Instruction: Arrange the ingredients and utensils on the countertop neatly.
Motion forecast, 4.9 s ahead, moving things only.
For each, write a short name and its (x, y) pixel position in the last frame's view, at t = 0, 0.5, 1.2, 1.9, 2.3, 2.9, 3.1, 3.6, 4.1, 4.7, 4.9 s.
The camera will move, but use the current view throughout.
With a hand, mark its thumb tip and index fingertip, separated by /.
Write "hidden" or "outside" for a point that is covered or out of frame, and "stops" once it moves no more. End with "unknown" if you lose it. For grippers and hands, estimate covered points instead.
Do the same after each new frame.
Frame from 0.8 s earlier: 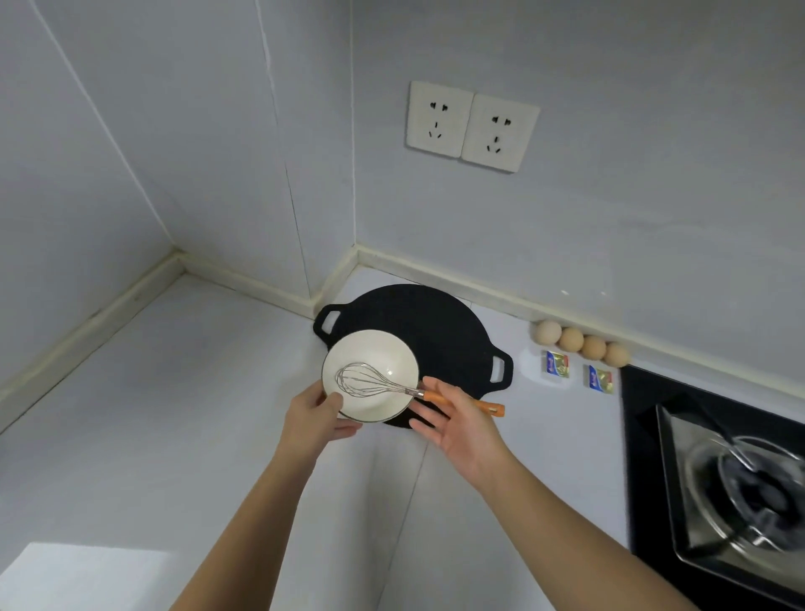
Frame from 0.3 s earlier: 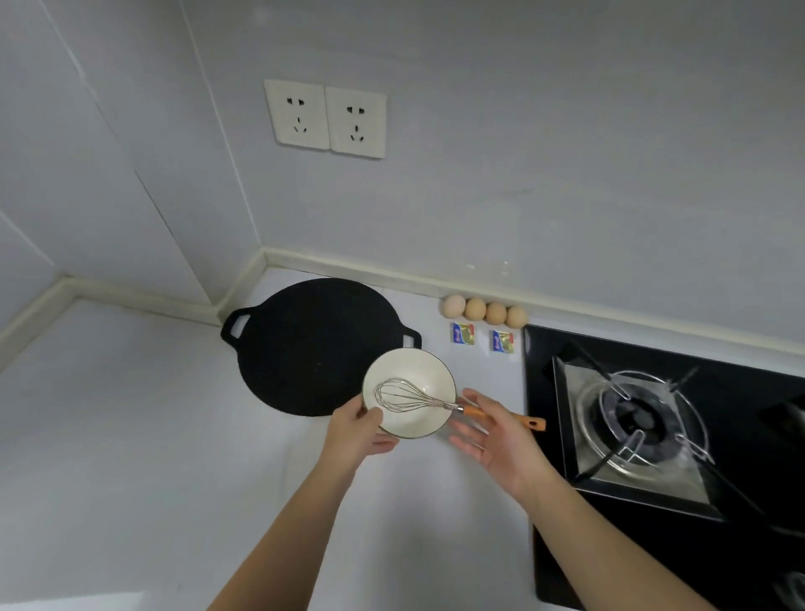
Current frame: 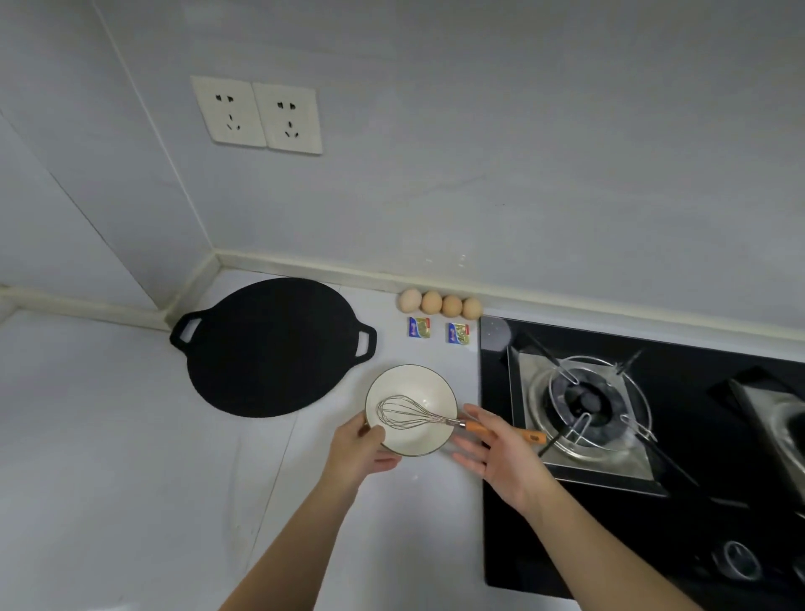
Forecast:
white bowl with dark rim: (411, 409) (424, 427) (424, 428) (413, 426) stops
wire whisk with orange handle: (458, 423) (474, 435) (465, 429) stops
black two-handled griddle pan: (273, 346) (273, 346) (273, 346) (273, 346) (274, 346) (253, 372) (241, 373) (244, 370) (246, 373) (232, 399) (211, 413)
left hand: (375, 437)/(392, 420) (395, 462)/(407, 443) (298, 425)/(296, 414) (213, 408)/(246, 369) (194, 420)/(243, 386) (159, 446)/(210, 417) (146, 446)/(193, 424) (178, 441)/(186, 428) (160, 383)/(150, 368) (103, 393)/(120, 395) (69, 410)/(87, 408)
right hand: (475, 414)/(459, 409) (486, 426)/(473, 420) (470, 439)/(460, 439) (315, 442)/(310, 444) (312, 404)/(314, 405) (292, 432)/(293, 435) (277, 433)/(280, 436) (291, 426)/(298, 430) (321, 377)/(351, 362) (315, 373)/(336, 368) (303, 386)/(321, 380)

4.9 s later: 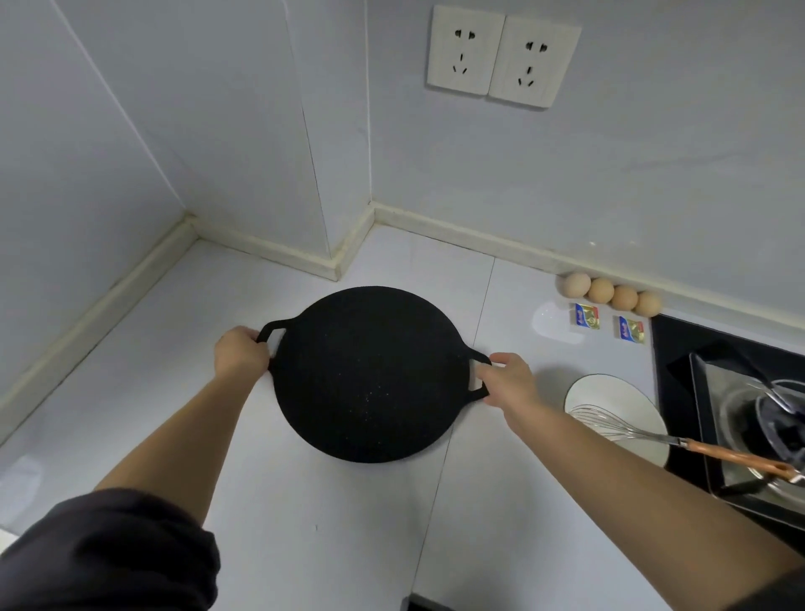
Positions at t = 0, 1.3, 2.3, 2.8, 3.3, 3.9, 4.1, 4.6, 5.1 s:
white bowl with dark rim: (616, 423) (616, 423) (616, 423) (616, 423) (615, 433) (604, 424) (599, 430) (586, 436) (586, 436)
wire whisk with orange handle: (677, 442) (677, 442) (677, 442) (677, 442) (664, 445) (654, 436) (651, 442) (641, 447) (641, 447)
black two-handled griddle pan: (371, 373) (425, 338) (434, 316) stops
left hand: (254, 348)/(264, 349) (324, 310)/(336, 310) (349, 293)/(358, 289) (475, 346)/(483, 332) (560, 410)/(574, 420) (561, 404)/(574, 410) (568, 401)/(570, 407) (587, 344)/(596, 312) (593, 340)/(600, 320)
right hand: (479, 365)/(489, 360) (519, 342)/(521, 344) (515, 322)/(531, 311) (613, 373)/(606, 368) (668, 416)/(635, 413) (662, 405)/(634, 401) (650, 399)/(635, 401) (642, 366)/(625, 330) (638, 366)/(623, 329)

